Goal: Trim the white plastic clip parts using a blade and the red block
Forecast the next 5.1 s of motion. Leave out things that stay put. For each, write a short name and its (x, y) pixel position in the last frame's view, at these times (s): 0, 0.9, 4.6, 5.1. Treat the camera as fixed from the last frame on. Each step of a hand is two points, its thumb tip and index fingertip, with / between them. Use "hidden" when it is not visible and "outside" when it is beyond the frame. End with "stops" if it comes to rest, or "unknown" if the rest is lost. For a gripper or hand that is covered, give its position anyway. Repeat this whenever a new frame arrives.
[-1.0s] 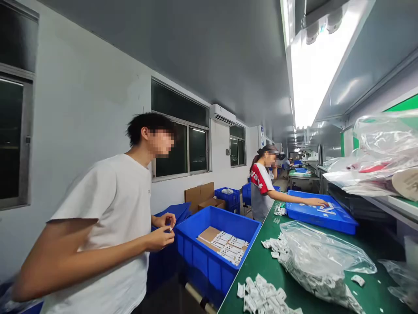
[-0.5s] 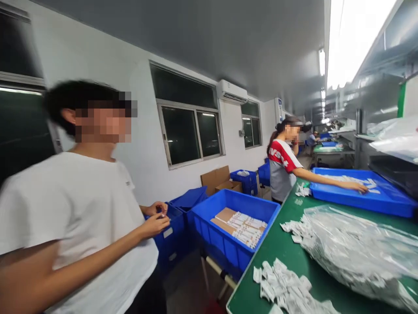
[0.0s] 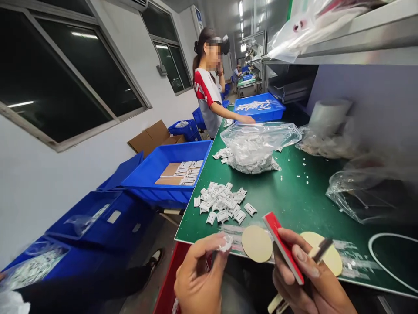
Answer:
flat red block: (283, 248) (245, 226) hidden (278, 236)
trimming blade with cream handle: (312, 260) (280, 232) hidden (266, 257)
right hand: (297, 253)/(276, 242) (247, 241)/(237, 226) unknown

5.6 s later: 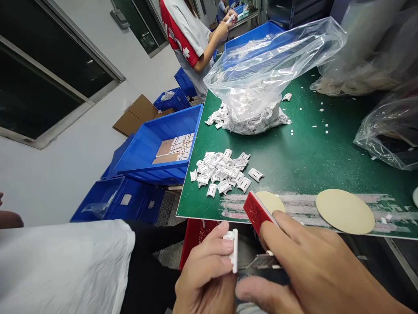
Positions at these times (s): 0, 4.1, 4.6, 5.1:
white plastic clip: (233, 249) hidden (272, 273) hidden
flat red block: (260, 218) (299, 208) hidden (284, 226)
trimming blade with cream handle: (263, 262) (347, 220) hidden (341, 222)
right hand: (241, 282)/(261, 253) (295, 196)/(259, 182) unknown

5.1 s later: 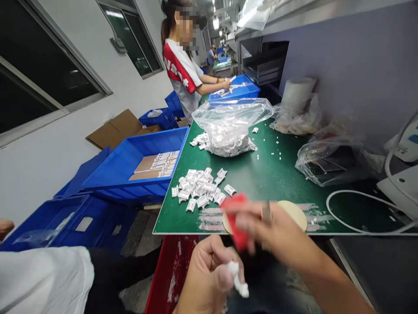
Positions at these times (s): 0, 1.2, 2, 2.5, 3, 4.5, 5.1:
white plastic clip: hidden hidden (219, 237) (226, 240) (221, 240) hidden (215, 250)
flat red block: (237, 222) (246, 211) (257, 223) (233, 271) hidden (249, 211) (241, 237)
trimming blade with cream handle: (266, 215) (272, 216) (249, 256) (287, 283) hidden (243, 232) (245, 249)
right hand: (241, 230)/(230, 210) (245, 216)/(240, 216) (244, 264)/(232, 233) (250, 266)/(234, 262) unknown

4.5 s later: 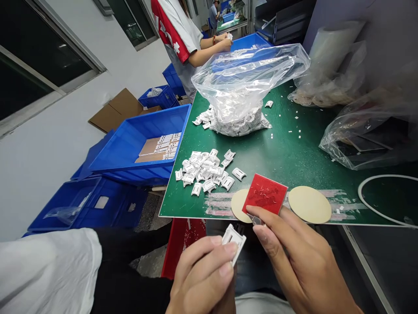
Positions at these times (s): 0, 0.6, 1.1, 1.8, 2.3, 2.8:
flat red block: (265, 197) (256, 228) (257, 212) stops
trimming blade with cream handle: (257, 222) (261, 242) (345, 249) stops
right hand: (260, 226)/(246, 211) (248, 260)/(261, 264) (229, 274)/(254, 252) (235, 267)/(261, 255) (232, 264)/(259, 253) (233, 261)/(259, 254)

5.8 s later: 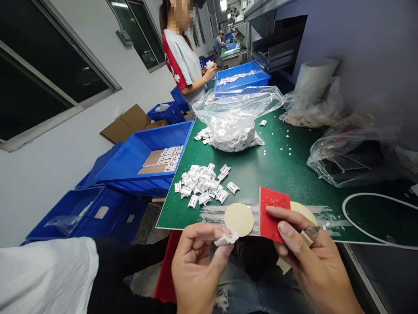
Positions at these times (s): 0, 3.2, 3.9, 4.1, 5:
white plastic clip: (227, 239) (225, 246) (215, 242) (216, 242) hidden
flat red block: (275, 215) (240, 206) (251, 207) (245, 214) (237, 251)
trimming blade with cream handle: (303, 241) (265, 220) (275, 225) (272, 232) (277, 263)
left hand: (230, 235)/(213, 231) (223, 242)/(231, 243) (221, 249)/(174, 233) (219, 247)/(170, 233) (221, 254)/(201, 243)
right hand: (279, 218)/(269, 209) (239, 249)/(230, 228) (246, 234)/(239, 210) (240, 237)/(238, 207) (250, 225)/(244, 206)

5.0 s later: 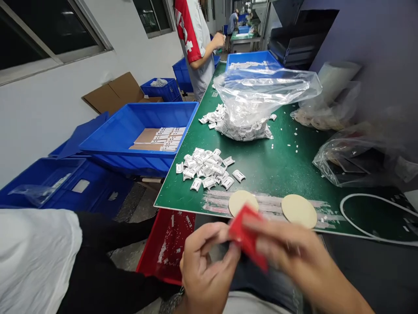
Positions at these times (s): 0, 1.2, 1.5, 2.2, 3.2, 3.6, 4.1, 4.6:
white plastic clip: hidden hidden (234, 233) (232, 236) (227, 234) (237, 251) (236, 251) (227, 223)
flat red block: (250, 235) (263, 251) (263, 195) (276, 213) (274, 209) (267, 204) (279, 192) (295, 183)
trimming blade with cream handle: (293, 249) (307, 251) (296, 213) (311, 225) (312, 233) (300, 210) (309, 213) (302, 200)
right hand: (268, 213)/(257, 195) (257, 219)/(253, 210) (251, 213)/(251, 200) (290, 214)/(279, 213) (276, 214)/(260, 210) (257, 222)/(236, 213) (269, 194)/(259, 186) (287, 203)/(269, 182)

